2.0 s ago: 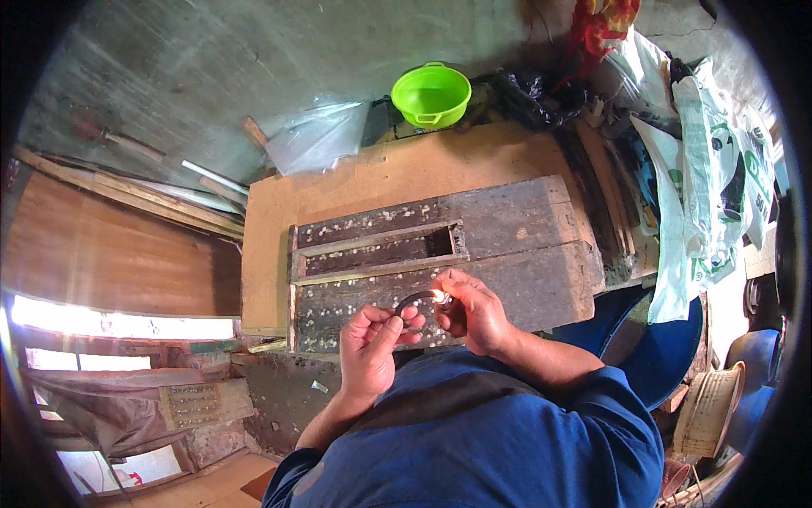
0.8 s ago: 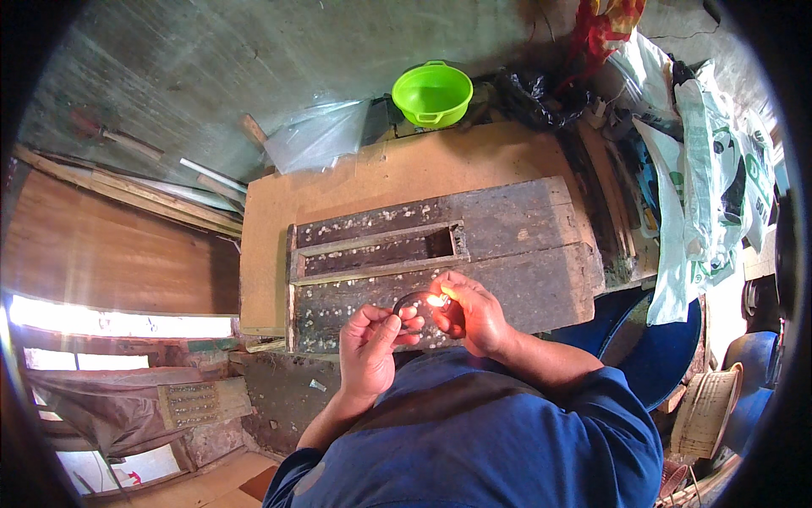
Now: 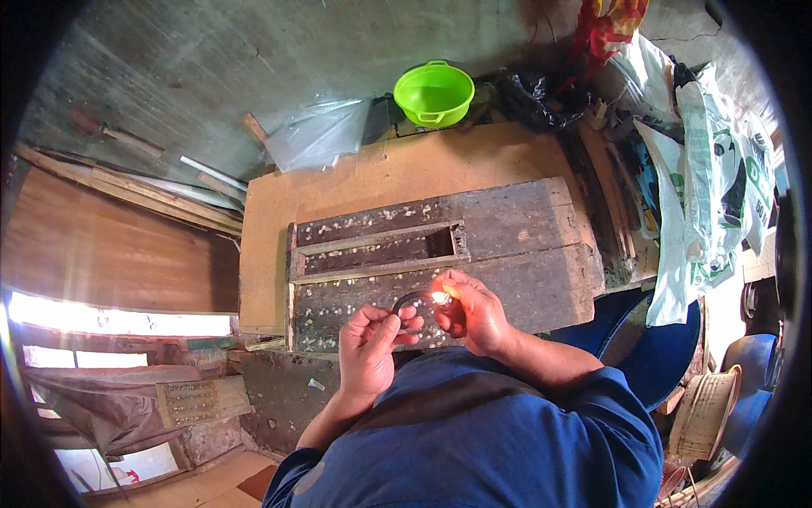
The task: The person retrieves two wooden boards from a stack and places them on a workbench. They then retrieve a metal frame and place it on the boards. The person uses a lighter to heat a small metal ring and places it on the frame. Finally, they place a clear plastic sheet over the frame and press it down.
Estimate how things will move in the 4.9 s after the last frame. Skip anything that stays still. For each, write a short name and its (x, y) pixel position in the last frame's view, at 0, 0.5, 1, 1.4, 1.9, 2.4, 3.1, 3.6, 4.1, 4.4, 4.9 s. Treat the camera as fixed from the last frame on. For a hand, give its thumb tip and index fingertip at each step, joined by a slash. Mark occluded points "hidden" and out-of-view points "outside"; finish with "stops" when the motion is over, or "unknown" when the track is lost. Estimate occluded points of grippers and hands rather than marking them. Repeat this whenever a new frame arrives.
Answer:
small orange lighter: (445, 301) (445, 301) (444, 301) (444, 299) (443, 298) (444, 298) (443, 300) (443, 302) (444, 302) (443, 300) (458, 288)

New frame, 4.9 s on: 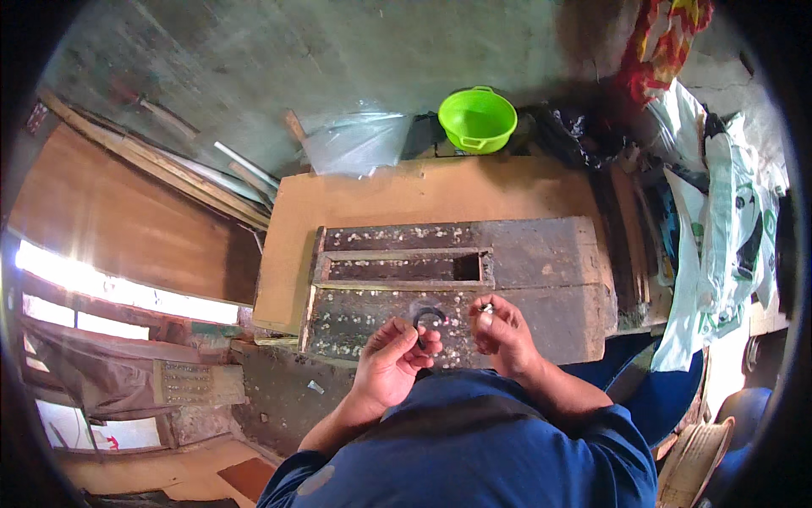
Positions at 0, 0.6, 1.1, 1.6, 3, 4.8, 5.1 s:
curved black strip: (424, 311) (442, 324) (464, 329) (590, 245) (550, 226) stops
small orange lighter: (486, 314) (474, 312) (495, 312) (609, 237) hidden hidden hidden
left hand: (409, 330)/(416, 331) (427, 334)/(440, 336) (446, 333)/(468, 332) (398, 333)/(420, 330) (346, 359)/(360, 354) (302, 287)/(285, 275) (301, 290)/(286, 276)
right hand: (480, 315)/(475, 312) (452, 324)/(441, 310) (479, 313)/(473, 306) (582, 238)/(580, 239) (647, 246)/(651, 242) (405, 167)/(410, 153) (382, 152)/(387, 137)

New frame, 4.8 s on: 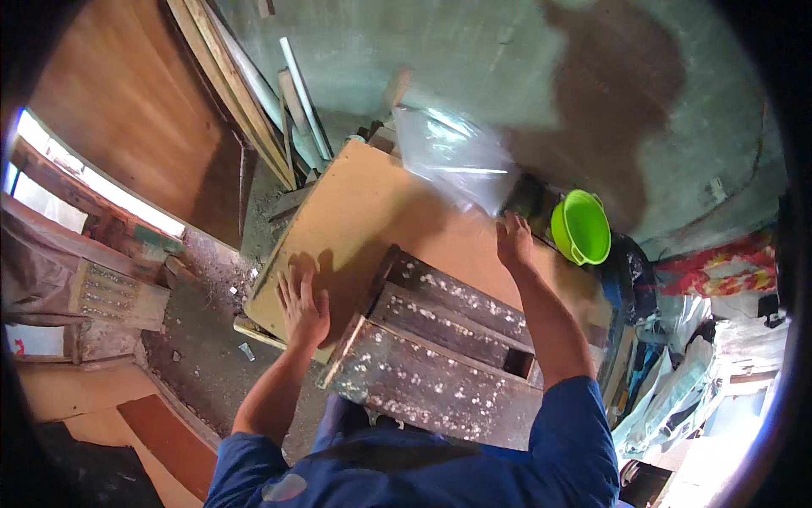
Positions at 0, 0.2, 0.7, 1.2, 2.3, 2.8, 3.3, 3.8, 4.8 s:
clear plastic sheet: (454, 159) (454, 159) (451, 154) (449, 158) (594, 365) (524, 411) (497, 398) (481, 398) (491, 380)
left hand: (324, 293)/(308, 270) (323, 297)/(309, 271) (328, 300)/(314, 274) (329, 299)/(316, 273) (415, 340)/(409, 278) (435, 406)/(453, 377) (404, 399)/(416, 381) (389, 403)/(408, 387) (416, 395)/(426, 377)
right hand: (501, 226)/(510, 213) (474, 184)/(486, 171) (460, 183)/(465, 183) (490, 161)/(494, 162) (616, 371)/(614, 367) (608, 389)/(602, 385) (584, 387)/(580, 383) (556, 383)/(552, 380) (543, 387)/(541, 384)

